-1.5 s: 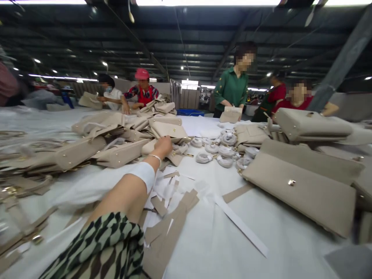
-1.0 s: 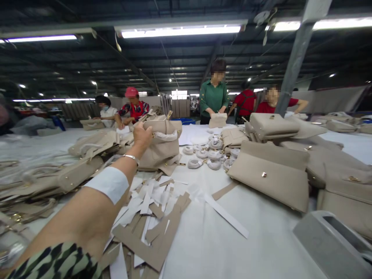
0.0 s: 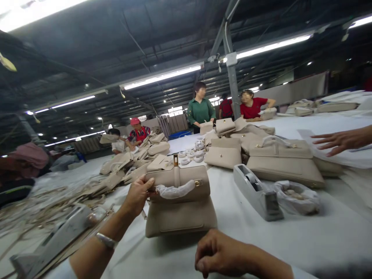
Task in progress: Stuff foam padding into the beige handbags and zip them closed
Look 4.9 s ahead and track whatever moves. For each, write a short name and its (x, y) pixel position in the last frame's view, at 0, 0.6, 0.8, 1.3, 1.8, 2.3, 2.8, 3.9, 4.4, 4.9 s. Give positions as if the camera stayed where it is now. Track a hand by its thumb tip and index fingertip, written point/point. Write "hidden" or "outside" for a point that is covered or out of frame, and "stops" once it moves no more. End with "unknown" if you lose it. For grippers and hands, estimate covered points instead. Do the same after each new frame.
beige handbag: (179, 201) (176, 201) (183, 208) (185, 206) (182, 211) (185, 226) (186, 222) hidden hidden (182, 204)
white foam padding sheet: (129, 191) (129, 191) (129, 191) (129, 191) (129, 191) (129, 191) (129, 191) (129, 191) (131, 189) (140, 168)
left hand: (157, 179)/(156, 177) (153, 211)/(154, 207) (162, 236)/(167, 225) (185, 193)/(184, 190) (184, 194)/(182, 196) (196, 204)/(202, 197) (200, 193)/(198, 197) (132, 190)/(132, 189) (143, 186)/(142, 184) (127, 166)/(130, 166)
right hand: (202, 268)/(197, 270) (200, 201)/(194, 203) (208, 209)/(204, 215) (204, 223)/(199, 215) (205, 209)/(202, 189) (200, 221)/(202, 190) (212, 213)/(204, 192) unknown

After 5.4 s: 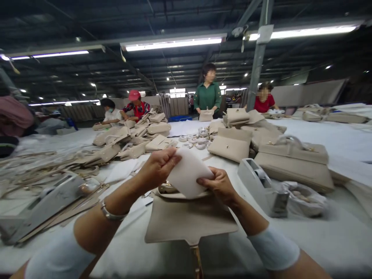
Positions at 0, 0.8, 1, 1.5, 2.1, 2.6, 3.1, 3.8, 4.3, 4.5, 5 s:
beige handbag: (191, 211) (191, 211) (191, 211) (191, 211) (191, 210) (191, 217) (190, 218) (190, 215) (195, 222) (195, 222) (191, 223)
white foam padding sheet: (188, 173) (196, 179) (195, 180) (197, 177) (197, 166) (202, 175) (199, 182) (195, 183) (192, 190) (196, 191) (202, 189)
left hand: (180, 158)/(181, 161) (200, 202)/(211, 189) (194, 200)/(206, 192) (198, 197)/(202, 185) (180, 188)/(181, 187) (177, 197)/(182, 199) (175, 203)/(179, 202) (178, 204)/(179, 206) (180, 202)/(178, 201) (180, 201)/(179, 198) (180, 199)/(180, 195)
right hand: (200, 181)/(198, 175) (199, 187)/(196, 183) (202, 187)/(195, 182) (200, 179)/(196, 172) (210, 165)/(210, 164) (204, 168)/(204, 168) (203, 179)/(195, 171) (200, 186)/(189, 180) (198, 196)/(193, 196) (201, 196)/(191, 192) (204, 192)/(203, 195)

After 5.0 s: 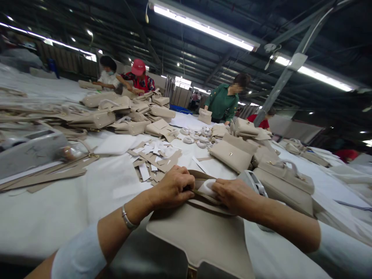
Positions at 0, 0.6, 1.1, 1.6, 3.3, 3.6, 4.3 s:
beige handbag: (201, 221) (196, 222) (198, 224) (199, 224) (196, 224) (198, 226) (202, 204)
white foam padding sheet: (208, 188) (207, 188) (202, 190) (200, 189) (194, 191) (196, 189) (199, 185)
left hand: (193, 194)/(193, 190) (190, 196)/(191, 194) (184, 190)/(188, 178) (184, 193)/(189, 178) (176, 186)/(181, 187) (176, 185)/(180, 186) (179, 184)/(183, 178)
right hand: (220, 193)/(216, 196) (201, 187)/(218, 200) (202, 198)/(210, 200) (199, 194)/(203, 195) (205, 207)/(197, 198) unknown

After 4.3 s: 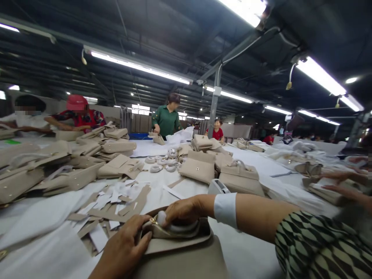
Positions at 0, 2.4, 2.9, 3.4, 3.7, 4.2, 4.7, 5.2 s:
beige handbag: (177, 244) (176, 253) (182, 227) (174, 224) (179, 216) (182, 213) (188, 211) (181, 217)
white foam padding sheet: (169, 223) hidden hidden (161, 226) (167, 225) stops
left hand: (147, 234)/(151, 223) (152, 227)/(156, 231) (155, 226)/(164, 221) unknown
right hand: (164, 230)/(164, 232) (171, 244)/(165, 232) (178, 237)/(175, 233) (180, 234)/(184, 236) (187, 229)/(183, 219) (197, 236)/(187, 218) (205, 236)/(194, 230) (204, 237)/(200, 230)

